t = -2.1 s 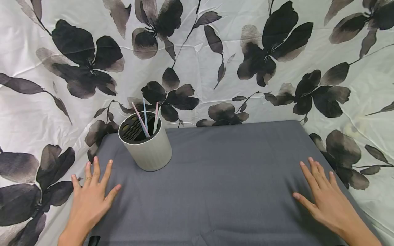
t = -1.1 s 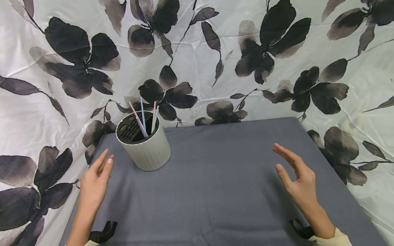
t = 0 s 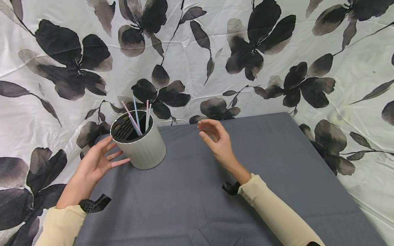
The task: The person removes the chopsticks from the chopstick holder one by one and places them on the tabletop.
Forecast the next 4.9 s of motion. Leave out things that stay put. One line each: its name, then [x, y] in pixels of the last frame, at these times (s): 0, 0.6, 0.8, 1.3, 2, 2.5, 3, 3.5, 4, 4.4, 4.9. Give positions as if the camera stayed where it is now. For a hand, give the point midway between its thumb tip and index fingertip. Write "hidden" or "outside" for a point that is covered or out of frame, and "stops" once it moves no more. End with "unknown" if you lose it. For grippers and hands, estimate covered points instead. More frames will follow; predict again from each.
pale green chopstick: [148, 119] [148, 119] [148, 119] [148, 119] [149, 117] [147, 112] [150, 96] [161, 101] [181, 124] [187, 142] [190, 159]
right hand: [205, 128] [175, 120] [166, 117] [153, 116] [152, 113] [152, 102] [156, 78] [165, 76] [182, 100] [189, 120] [194, 140]

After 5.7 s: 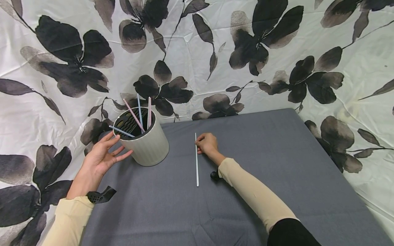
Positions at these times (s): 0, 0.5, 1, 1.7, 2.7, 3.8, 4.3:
pink chopstick: [150, 112] [150, 112] [150, 112] [150, 112] [150, 104] [170, 91] [192, 112]
right hand: [200, 143] [198, 137] [182, 123] [158, 120] [153, 104] [176, 77] [196, 98]

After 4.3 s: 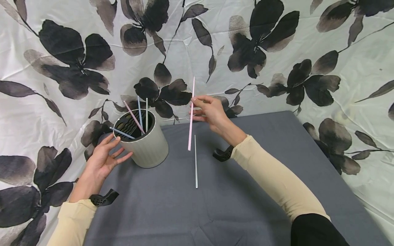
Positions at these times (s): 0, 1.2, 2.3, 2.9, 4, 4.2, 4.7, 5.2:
pink chopstick: [191, 113] [218, 154] [223, 158] [226, 160] stops
right hand: [196, 99] [221, 146] [222, 149] [209, 136] [160, 115] [155, 115] [151, 120] [149, 118]

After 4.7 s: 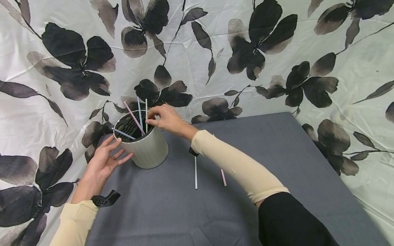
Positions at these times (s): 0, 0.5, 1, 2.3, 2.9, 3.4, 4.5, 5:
pale green chopstick: [147, 116] [145, 116] [146, 107] [196, 133] [205, 153] [204, 157] [204, 159] [203, 163]
right hand: [151, 122] [149, 120] [149, 107] [201, 119] [208, 141] [209, 146] [207, 146] [193, 134]

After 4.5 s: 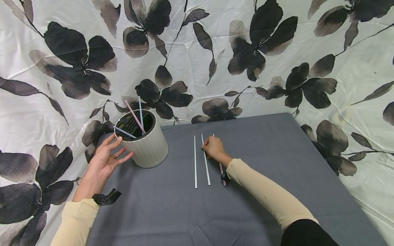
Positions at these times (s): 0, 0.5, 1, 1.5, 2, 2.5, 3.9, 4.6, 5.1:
pink chopstick: [135, 117] [135, 117] [135, 117] [135, 117] [135, 116] [130, 120] [163, 92] [206, 109] [219, 132]
right hand: [207, 146] [194, 134] [174, 122] [150, 116] [142, 121] [140, 128] [164, 93] [209, 105] [222, 124]

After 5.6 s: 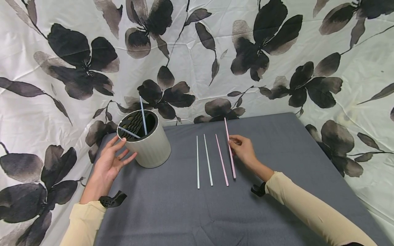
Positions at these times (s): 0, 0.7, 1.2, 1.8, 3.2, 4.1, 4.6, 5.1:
pink chopstick: [230, 148] [234, 159] [233, 159] [227, 146] stops
light blue chopstick: [143, 115] [143, 115] [143, 115] [143, 115] [143, 115] [140, 117] [141, 113] [147, 102]
right hand: [233, 139] [237, 150] [236, 149] [223, 140] [151, 109] [145, 119] [145, 112] [151, 95]

